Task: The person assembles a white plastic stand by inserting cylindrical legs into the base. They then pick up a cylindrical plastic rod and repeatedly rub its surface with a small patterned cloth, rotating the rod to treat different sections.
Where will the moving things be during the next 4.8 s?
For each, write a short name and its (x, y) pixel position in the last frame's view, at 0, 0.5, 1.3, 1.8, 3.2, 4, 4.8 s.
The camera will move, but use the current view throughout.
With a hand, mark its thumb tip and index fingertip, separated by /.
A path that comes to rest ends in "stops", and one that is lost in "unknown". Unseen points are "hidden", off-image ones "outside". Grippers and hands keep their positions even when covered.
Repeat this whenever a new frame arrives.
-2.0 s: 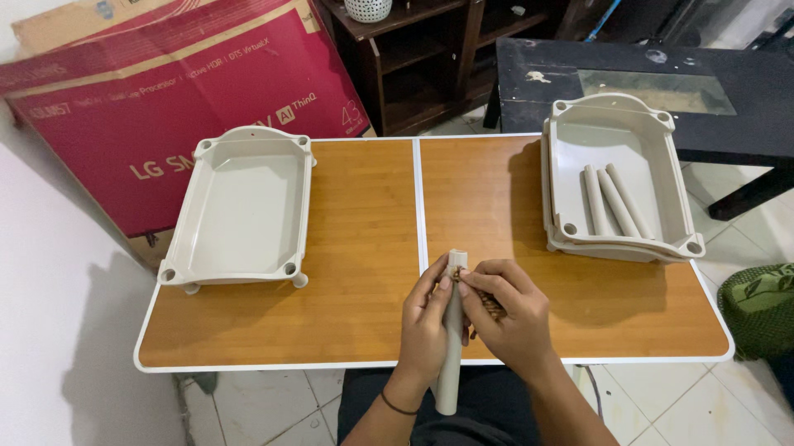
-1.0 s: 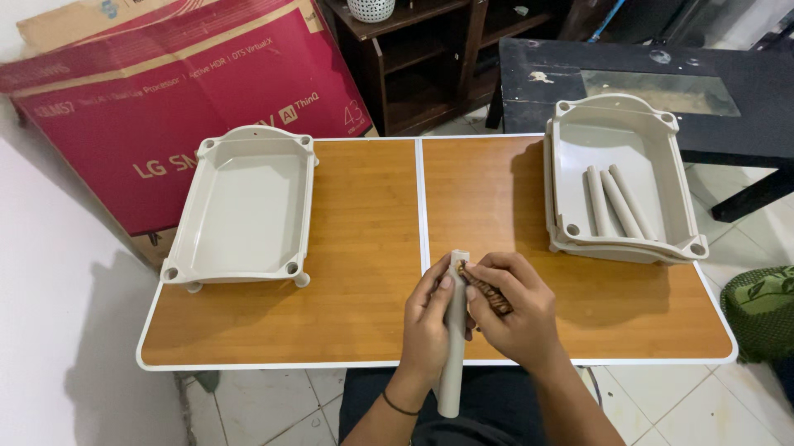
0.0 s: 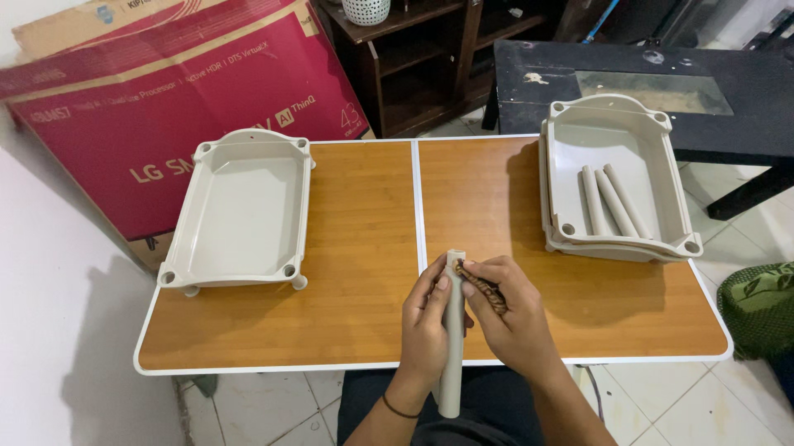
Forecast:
small brown patterned cloth: (485, 287) (491, 288) (492, 288) (499, 286) (493, 291) (502, 291) (503, 292)

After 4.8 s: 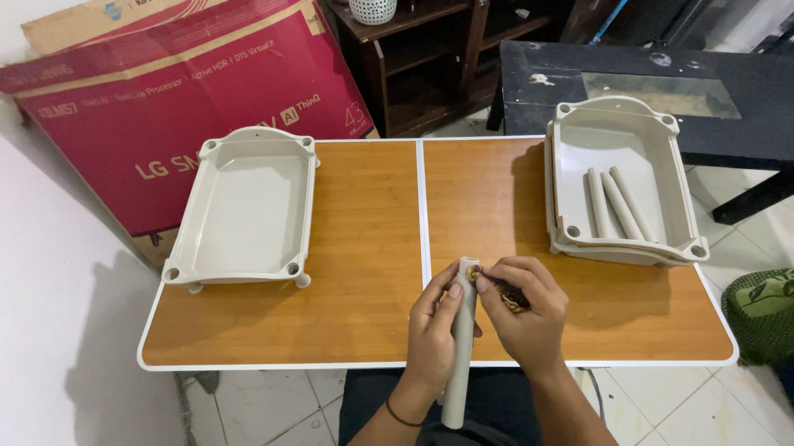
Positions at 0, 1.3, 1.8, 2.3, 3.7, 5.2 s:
small brown patterned cloth: (506, 294) (494, 297) (486, 305) (487, 308) (493, 313) (483, 321)
left hand: (456, 285)/(468, 264) (444, 276)/(458, 257) (441, 274)/(453, 255) stops
right hand: (479, 277)/(489, 269) (468, 287)/(474, 276) (463, 292)/(471, 280) (465, 295)/(473, 282) (465, 304)/(472, 294) (460, 314)/(467, 300)

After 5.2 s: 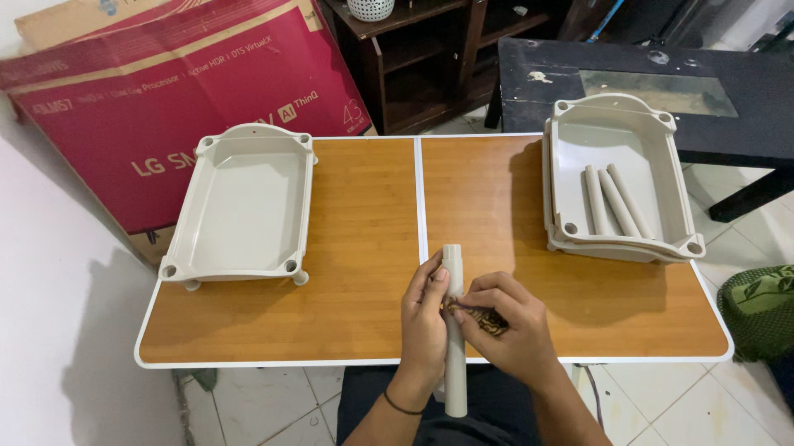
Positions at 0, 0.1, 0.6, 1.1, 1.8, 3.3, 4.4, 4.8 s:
off-white cylindrical plastic rod: (454, 331) (453, 329) (449, 327) (448, 330) (452, 288) (431, 298) (432, 281) (429, 281)
small brown patterned cloth: (485, 318) (488, 322) (482, 315) (481, 336) (486, 290) (461, 308) (455, 310) (454, 314)
left hand: (440, 271)/(451, 252) (439, 271)/(449, 253) (434, 269)/(443, 250) (435, 277)/(445, 254) (444, 237)/(455, 211) (424, 246)/(434, 220) (419, 235)/(429, 208) (418, 233)/(430, 207)
right hand: (463, 311)/(470, 298) (461, 315)/(467, 301) (458, 311)/(465, 299) (459, 335)/(464, 312) (471, 284)/(474, 264) (440, 297)/(443, 281) (437, 297)/(436, 282) (432, 302)/(434, 287)

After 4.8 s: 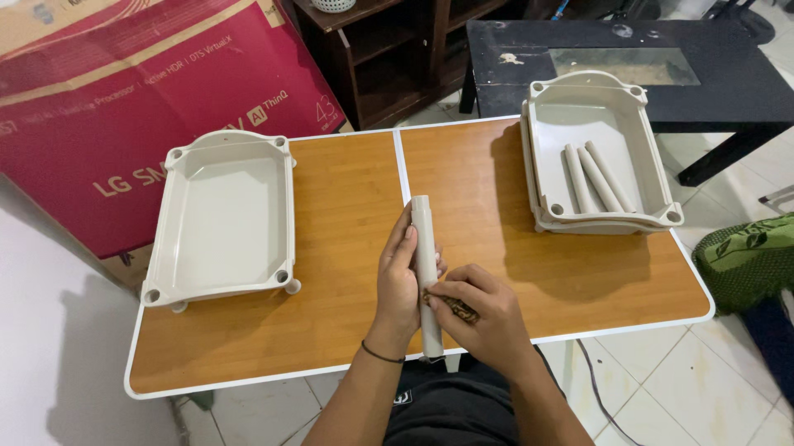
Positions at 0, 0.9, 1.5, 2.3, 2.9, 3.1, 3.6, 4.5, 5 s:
off-white cylindrical plastic rod: (427, 276) (433, 280) (430, 277) (428, 273) (424, 267) (428, 264) (430, 245) stops
left hand: (412, 229)/(420, 201) (418, 233)/(426, 206) (410, 228)/(420, 201) (409, 228)/(418, 199) (406, 221)/(411, 193) (409, 216)/(416, 188) (411, 201)/(418, 174) stops
right hand: (434, 297)/(434, 282) (439, 298)/(439, 281) (440, 299)/(442, 284) (436, 316)/(436, 304) (436, 313)/(436, 299) (439, 304)/(439, 290) (443, 310)/(441, 297) (436, 310)/(437, 299) (443, 316)/(442, 304)

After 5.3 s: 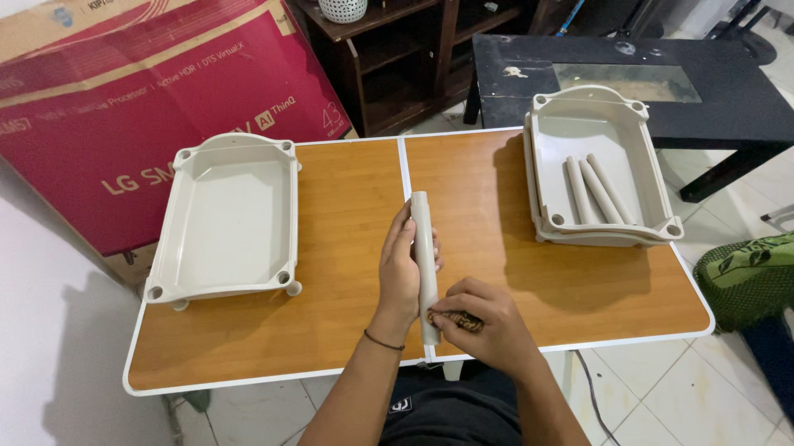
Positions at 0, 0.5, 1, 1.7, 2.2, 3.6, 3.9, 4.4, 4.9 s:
off-white cylindrical plastic rod: (426, 268) (431, 283) (435, 291) (445, 315) (448, 322) (453, 328) stops
small brown patterned cloth: (462, 320) (462, 306) (466, 310) (477, 292) (469, 290) (470, 300) (472, 297) (483, 290) (483, 294)
left hand: (409, 225)/(418, 199) (414, 233)/(423, 212) (420, 241)/(437, 223) (433, 252)/(459, 251) (435, 253)/(459, 264) (435, 255)/(461, 266) (438, 256)/(461, 271) stops
right hand: (436, 317)/(437, 305) (438, 301)/(440, 286) (441, 305)/(441, 291) (460, 284)/(465, 267) (455, 287)/(462, 260) (454, 281)/(464, 270) (456, 281)/(470, 268) (466, 276)/(480, 265) (466, 279)/(475, 265)

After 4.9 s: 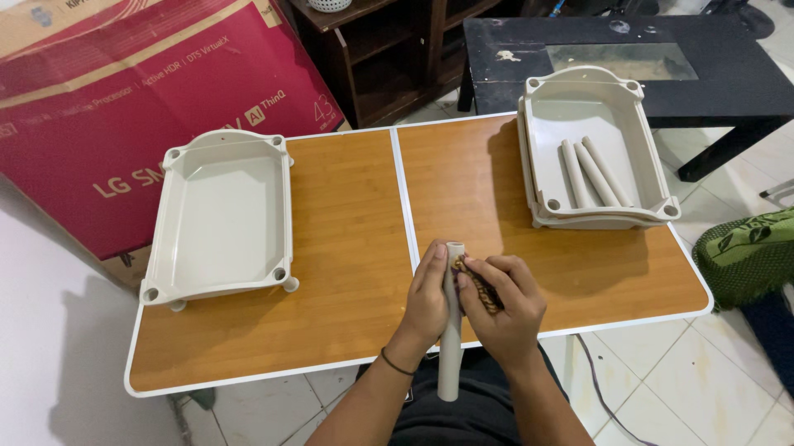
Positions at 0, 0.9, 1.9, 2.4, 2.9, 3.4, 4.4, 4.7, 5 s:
off-white cylindrical plastic rod: (452, 322) (452, 319) (452, 317) (455, 322) (451, 315) (453, 312) (449, 306) stops
left hand: (438, 249)/(464, 265) (434, 246)/(460, 258) (433, 242)/(460, 250) (436, 240)/(466, 250) (428, 238)/(458, 246) (430, 234)/(459, 241) (423, 225)/(456, 232) stops

